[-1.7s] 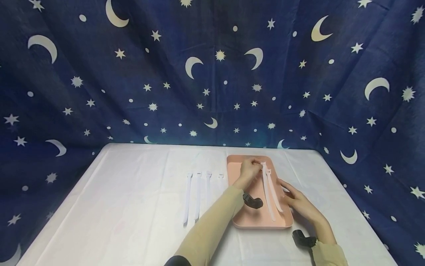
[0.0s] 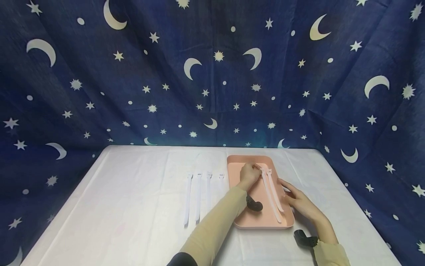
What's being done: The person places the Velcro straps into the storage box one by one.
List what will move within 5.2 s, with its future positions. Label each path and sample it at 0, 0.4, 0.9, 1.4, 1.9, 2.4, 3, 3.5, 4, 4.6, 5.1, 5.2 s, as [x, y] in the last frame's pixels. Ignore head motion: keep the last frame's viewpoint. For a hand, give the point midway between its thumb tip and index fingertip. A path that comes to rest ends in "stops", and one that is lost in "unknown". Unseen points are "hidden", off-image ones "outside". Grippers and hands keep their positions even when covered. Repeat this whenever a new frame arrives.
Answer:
left hand: [262, 172] [263, 173] [262, 171] [262, 166] [261, 163] [261, 165] [260, 173] [254, 180] [245, 178] [226, 171] [209, 163] [206, 163]

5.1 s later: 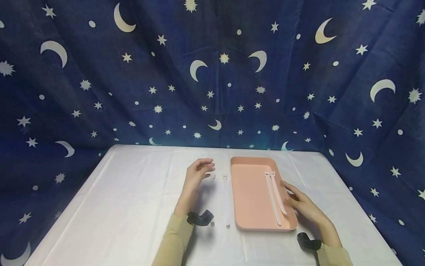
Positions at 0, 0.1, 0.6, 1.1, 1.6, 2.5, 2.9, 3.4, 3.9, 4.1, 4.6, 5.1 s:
left hand: [213, 164] [211, 163] [202, 162] [196, 164] [192, 165] [192, 171] [192, 173] [193, 173] [193, 172] [193, 172] [190, 169] [191, 165]

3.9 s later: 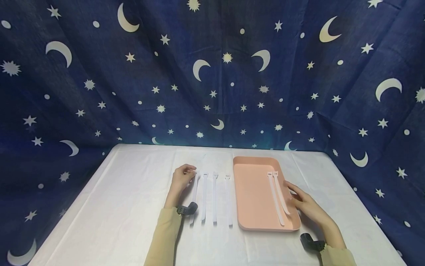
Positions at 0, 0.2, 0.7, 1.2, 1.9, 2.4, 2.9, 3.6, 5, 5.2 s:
white Velcro strap: [195, 198] [194, 198] [194, 196] [194, 194] [194, 193] [196, 192] [199, 192] [209, 194] [241, 201] [246, 200]
left hand: [196, 172] [195, 171] [193, 168] [193, 165] [194, 163] [198, 162] [202, 161] [211, 159] [245, 164] [249, 164]

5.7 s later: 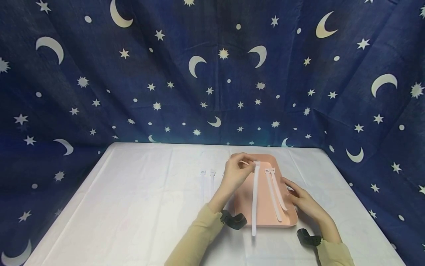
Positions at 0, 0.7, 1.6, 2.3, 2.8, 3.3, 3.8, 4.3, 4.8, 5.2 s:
white Velcro strap: [255, 197] [263, 194] [267, 192] [267, 195] stops
left hand: [257, 163] [263, 161] [265, 162] [264, 168] [262, 171] [262, 171] [260, 167] [258, 165] [259, 163] [262, 164]

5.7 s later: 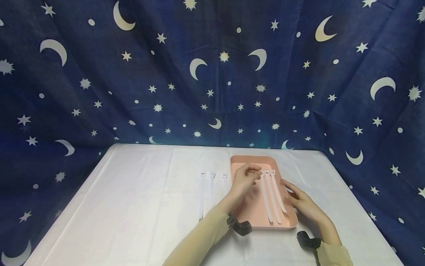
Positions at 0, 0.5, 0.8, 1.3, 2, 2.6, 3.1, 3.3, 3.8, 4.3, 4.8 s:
left hand: [263, 172] [256, 178] [250, 180] [239, 179] [225, 171] [213, 165] [205, 163] [203, 163] [199, 165] [198, 168] [200, 170]

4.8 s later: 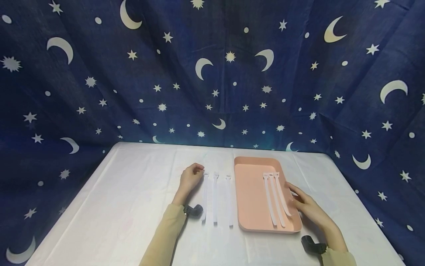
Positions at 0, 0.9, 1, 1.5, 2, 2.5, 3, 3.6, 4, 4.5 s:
white Velcro strap: [205, 198] [205, 197] [205, 197] [205, 196] [206, 196] [207, 195] [209, 192] [213, 192] [219, 195] [228, 200]
left hand: [204, 171] [204, 171] [204, 171] [204, 170] [205, 168] [205, 165] [206, 161] [209, 158] [216, 159] [227, 164]

